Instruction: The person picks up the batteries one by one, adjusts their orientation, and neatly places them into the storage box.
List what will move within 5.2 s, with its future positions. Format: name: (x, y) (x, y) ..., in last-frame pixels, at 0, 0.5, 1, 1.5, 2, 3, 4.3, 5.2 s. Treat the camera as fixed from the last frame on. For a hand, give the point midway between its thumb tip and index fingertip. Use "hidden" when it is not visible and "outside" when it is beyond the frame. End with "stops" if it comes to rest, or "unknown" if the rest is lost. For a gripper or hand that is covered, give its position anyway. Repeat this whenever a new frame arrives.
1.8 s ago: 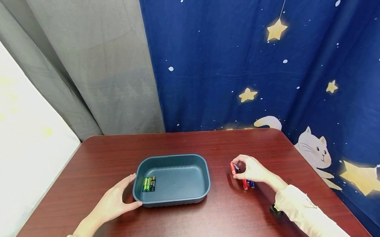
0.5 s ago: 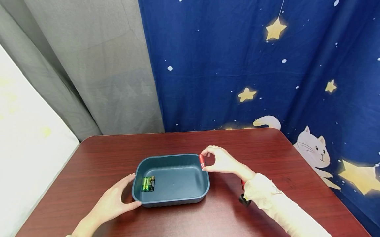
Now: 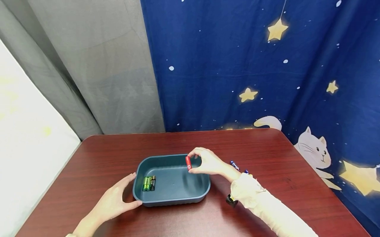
red battery with white logo: (189, 163) (178, 169) (167, 173) (160, 178) (157, 181) stops
right hand: (185, 166) (174, 171) (163, 176) (156, 181) (154, 184) (156, 175) (227, 158) (243, 181)

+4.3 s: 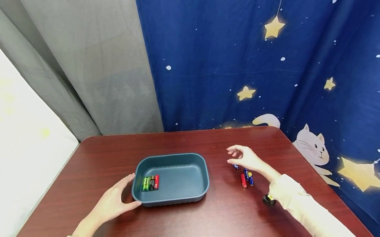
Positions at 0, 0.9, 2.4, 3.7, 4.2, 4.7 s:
red battery: (243, 180) (243, 180) (245, 174) (197, 167) (181, 168) (168, 172)
right hand: (225, 157) (242, 180) (241, 177) (193, 169) (177, 170) (164, 174)

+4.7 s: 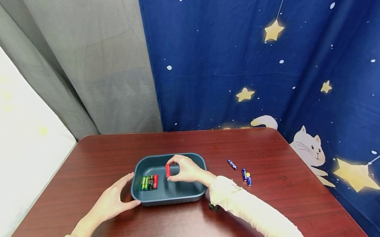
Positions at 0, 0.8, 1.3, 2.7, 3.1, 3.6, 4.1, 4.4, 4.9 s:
red battery: (168, 171) (160, 178) (160, 180) stops
right hand: (163, 173) (156, 180) (156, 182) (162, 167) (182, 155) (223, 153) (247, 171) (247, 178) (246, 181)

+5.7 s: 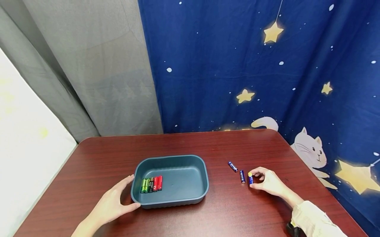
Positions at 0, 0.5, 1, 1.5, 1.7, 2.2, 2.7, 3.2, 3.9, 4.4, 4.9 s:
blue and yellow battery: (251, 178) (250, 169) (240, 160) (218, 155) (207, 155) (192, 161) (179, 168) (166, 175) (164, 182) stops
right hand: (247, 180) (246, 170) (236, 161) (214, 156) (203, 157) (188, 162) (174, 170) (162, 177) (159, 184) stops

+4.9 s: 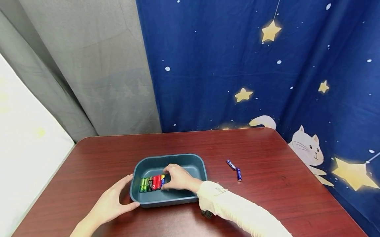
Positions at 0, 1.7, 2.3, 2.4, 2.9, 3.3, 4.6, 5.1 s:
dark blue battery: (239, 174) (239, 174) (239, 174) (239, 174) (240, 174) (238, 165) (189, 160) (174, 170)
right hand: (158, 181) (235, 164) (236, 176) (236, 176) (236, 176) (235, 168) (185, 162) (170, 172)

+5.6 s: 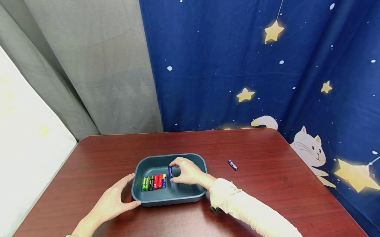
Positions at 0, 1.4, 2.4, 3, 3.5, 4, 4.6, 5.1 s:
dark blue battery: (170, 172) (168, 180) stops
right hand: (166, 174) (163, 182) (186, 156) (219, 150) (231, 160) (231, 166) stops

